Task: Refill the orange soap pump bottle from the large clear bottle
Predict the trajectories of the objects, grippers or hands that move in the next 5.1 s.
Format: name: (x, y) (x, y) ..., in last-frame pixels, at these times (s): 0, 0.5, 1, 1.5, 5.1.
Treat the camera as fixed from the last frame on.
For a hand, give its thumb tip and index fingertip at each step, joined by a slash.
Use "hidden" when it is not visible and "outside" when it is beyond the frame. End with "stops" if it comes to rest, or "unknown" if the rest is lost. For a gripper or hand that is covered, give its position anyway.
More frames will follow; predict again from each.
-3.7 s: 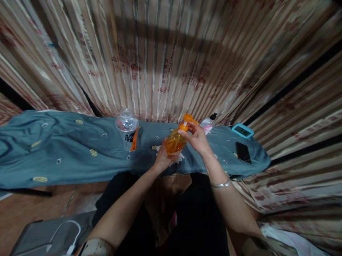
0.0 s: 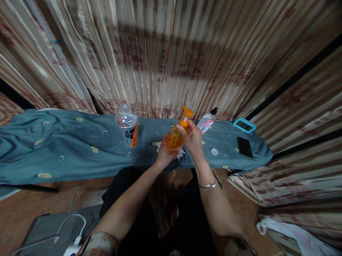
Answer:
left hand: (179, 151)/(169, 134) (180, 150)/(168, 132) (183, 147)/(164, 129) (184, 145)/(166, 127) unknown
right hand: (177, 124)/(179, 123) (177, 126)/(180, 123) (197, 153)/(201, 148) (206, 149)/(211, 143) (177, 138)/(177, 135)

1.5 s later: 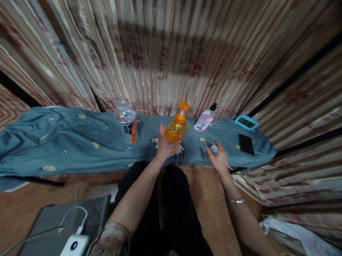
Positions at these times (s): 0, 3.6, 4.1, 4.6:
white tissue: (177, 149) (180, 147) (185, 135) (188, 128)
right hand: (205, 146)/(210, 140) (175, 134)/(176, 132) (165, 141)/(170, 132) (173, 133)/(176, 126)

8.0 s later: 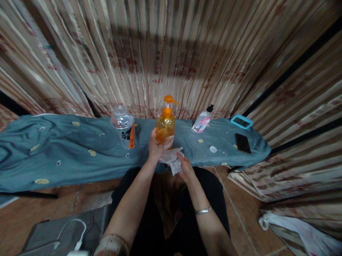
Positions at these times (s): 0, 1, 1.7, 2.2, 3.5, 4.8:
orange soap bottle: (165, 129) (193, 130) (200, 128) (203, 127) (197, 124) (197, 124)
orange pump head: (169, 100) (209, 102) (216, 103) stops
large clear plastic bottle: (124, 127) (124, 127) (124, 127) (124, 127) (135, 127) (141, 133)
white bottle cap: (213, 149) (213, 149) (213, 149) (213, 149) (160, 131) (147, 123)
white tissue: (172, 159) (168, 150) stops
left hand: (169, 137)/(159, 128) (195, 140)/(184, 129) (192, 152)/(184, 135) (166, 150)/(156, 135) (141, 135)/(125, 121) (145, 139)/(138, 124)
right hand: (173, 150)/(171, 149) (185, 141)/(189, 136) unknown

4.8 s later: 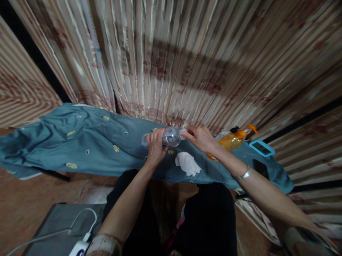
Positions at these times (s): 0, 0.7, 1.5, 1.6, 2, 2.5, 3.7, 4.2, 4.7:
large clear plastic bottle: (164, 138) (166, 140) (168, 141) (168, 141) (168, 141) (177, 144) (169, 140) stops
white bottle cap: (183, 134) (176, 130) (174, 126) (174, 126) (176, 123) (188, 133) (173, 125) (176, 126) (173, 123)
white tissue: (188, 164) (185, 164) (185, 142) (182, 133) (170, 131) (178, 130) (176, 154) (174, 160) (179, 156)
right hand: (179, 134)/(185, 136) (179, 153)/(181, 146) (181, 126)/(181, 122) (176, 130)/(177, 123) (168, 143)/(162, 133) (166, 125)/(165, 124) (176, 140)/(174, 137) (174, 150)/(173, 146) (177, 145)/(177, 141)

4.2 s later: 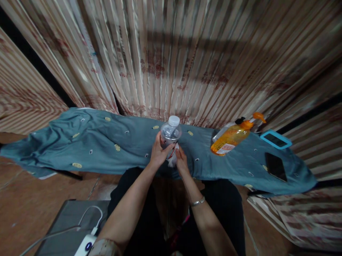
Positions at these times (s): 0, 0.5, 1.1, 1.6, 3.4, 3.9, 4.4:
large clear plastic bottle: (170, 137) (171, 137) (172, 140) hidden hidden (146, 125) (147, 125)
white bottle cap: (174, 121) (171, 118) (173, 125) hidden hidden (147, 109) (147, 108)
white tissue: (173, 156) (178, 152) (178, 156) (198, 133) (177, 126) (198, 129) (175, 162)
right hand: (174, 146)/(174, 142) (177, 141)/(177, 137) (177, 142)/(178, 138) (186, 130)/(189, 127) (168, 131)/(171, 126) (191, 129)/(194, 125) (175, 168)/(176, 160)

